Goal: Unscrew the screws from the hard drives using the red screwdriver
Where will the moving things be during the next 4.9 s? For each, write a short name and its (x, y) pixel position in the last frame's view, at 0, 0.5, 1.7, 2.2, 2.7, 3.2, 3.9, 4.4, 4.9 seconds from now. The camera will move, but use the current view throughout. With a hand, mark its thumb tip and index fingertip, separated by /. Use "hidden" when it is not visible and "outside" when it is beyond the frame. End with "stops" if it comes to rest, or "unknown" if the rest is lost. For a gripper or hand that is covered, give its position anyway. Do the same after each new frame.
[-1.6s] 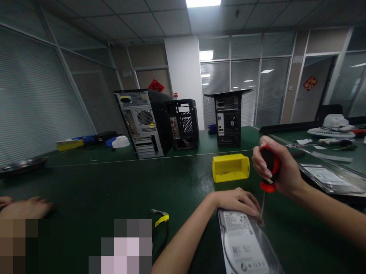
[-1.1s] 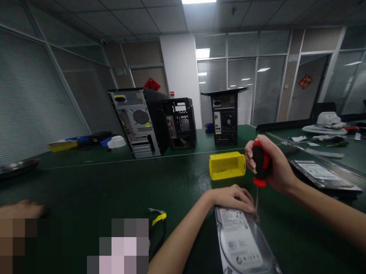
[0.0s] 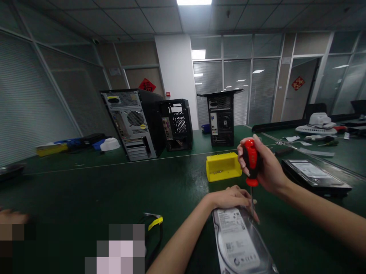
red and black screwdriver: (252, 177) (256, 177) (274, 180) (271, 234) (251, 188) (225, 188) (225, 186) (225, 187) (229, 186)
left hand: (253, 203)/(253, 216) (253, 212)/(255, 219) (228, 176)/(228, 177) (224, 176)/(223, 176) (228, 185)/(227, 194) (230, 206)/(230, 199) (228, 201)/(227, 198) unknown
right hand: (256, 139)/(244, 146) (254, 142)/(251, 146) (262, 152)/(263, 159) (264, 249)/(251, 245) (254, 144)/(255, 155) (220, 152)/(221, 160) stops

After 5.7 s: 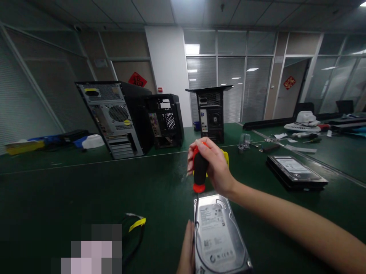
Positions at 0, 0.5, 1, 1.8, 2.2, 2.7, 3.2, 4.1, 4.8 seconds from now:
red and black screwdriver: (200, 183) (209, 177) (215, 162) (214, 164) (212, 166) stops
silver hard drive with white label: (217, 234) (232, 219) (234, 207) stops
right hand: (200, 145)/(196, 149) (203, 143)/(202, 145) (213, 134)/(212, 136) (219, 132)/(205, 139) (219, 132)/(203, 140) (217, 132)/(200, 142) (218, 133)/(199, 142) (215, 133)/(200, 147) (215, 134)/(203, 145)

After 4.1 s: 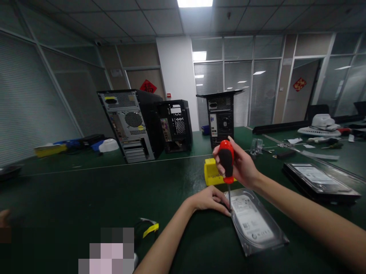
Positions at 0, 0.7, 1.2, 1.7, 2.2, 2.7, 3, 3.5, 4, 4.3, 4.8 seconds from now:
right hand: (234, 139)/(218, 153) (234, 139)/(222, 151) (235, 139)/(220, 150) (231, 140)/(218, 149) (234, 138)/(221, 150) (234, 138)/(223, 149) (235, 138)/(225, 146) (231, 140)/(231, 150) (231, 139)/(232, 149) (231, 140)/(232, 149) (231, 142)/(231, 153)

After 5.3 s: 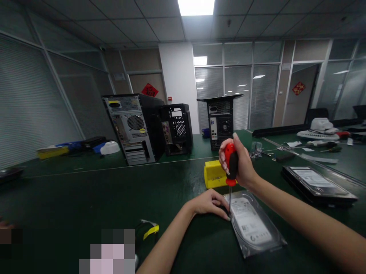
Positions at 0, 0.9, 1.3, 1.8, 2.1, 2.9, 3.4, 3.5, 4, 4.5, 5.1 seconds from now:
red and black screwdriver: (231, 177) (231, 175) (234, 177) (233, 177) (251, 168) (285, 183) (293, 188) (293, 189) (293, 190) (294, 193) (300, 194)
left hand: (228, 221)/(232, 213) (229, 217)/(230, 211) (228, 221)/(231, 212) (229, 219)/(232, 214) (229, 217)/(232, 214) (219, 183)/(220, 183) (220, 182)/(221, 182) (224, 181)/(225, 181) (295, 256)/(291, 243) (296, 251)/(290, 239) (301, 256)/(291, 243)
right hand: (234, 139)/(224, 150) (238, 143)/(226, 145) (232, 146)/(231, 154) (234, 144)/(234, 153) (255, 136)/(253, 147) (287, 147)/(281, 153) (297, 150)/(291, 154) (296, 150)/(290, 155) (294, 151)/(291, 165) (297, 153)/(290, 159) (301, 155)/(296, 157)

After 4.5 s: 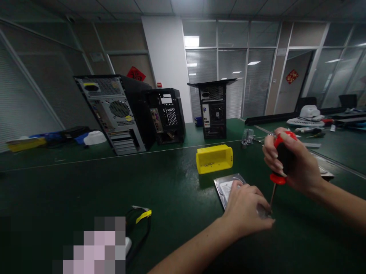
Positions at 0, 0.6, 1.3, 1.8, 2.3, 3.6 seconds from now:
left hand: (277, 224)/(272, 214) (280, 228)/(273, 217) (283, 229)/(271, 219) (286, 231)/(270, 218) (279, 230)/(271, 221) (280, 233)/(271, 220)
right hand: (285, 136)/(277, 142) (288, 137)/(283, 140) (286, 139)/(282, 146) (293, 140)/(275, 143) (292, 141)/(273, 146) (278, 150)/(271, 153)

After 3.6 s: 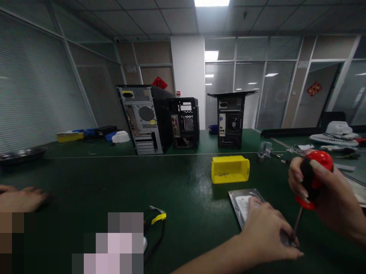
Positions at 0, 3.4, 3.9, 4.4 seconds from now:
red and black screwdriver: (307, 196) hidden hidden (329, 198)
silver hard drive with white label: (247, 208) (247, 208) (247, 208) (264, 225)
left hand: (309, 264)/(296, 246) (232, 174)/(231, 172) (219, 182)/(219, 180) (250, 218)/(245, 214)

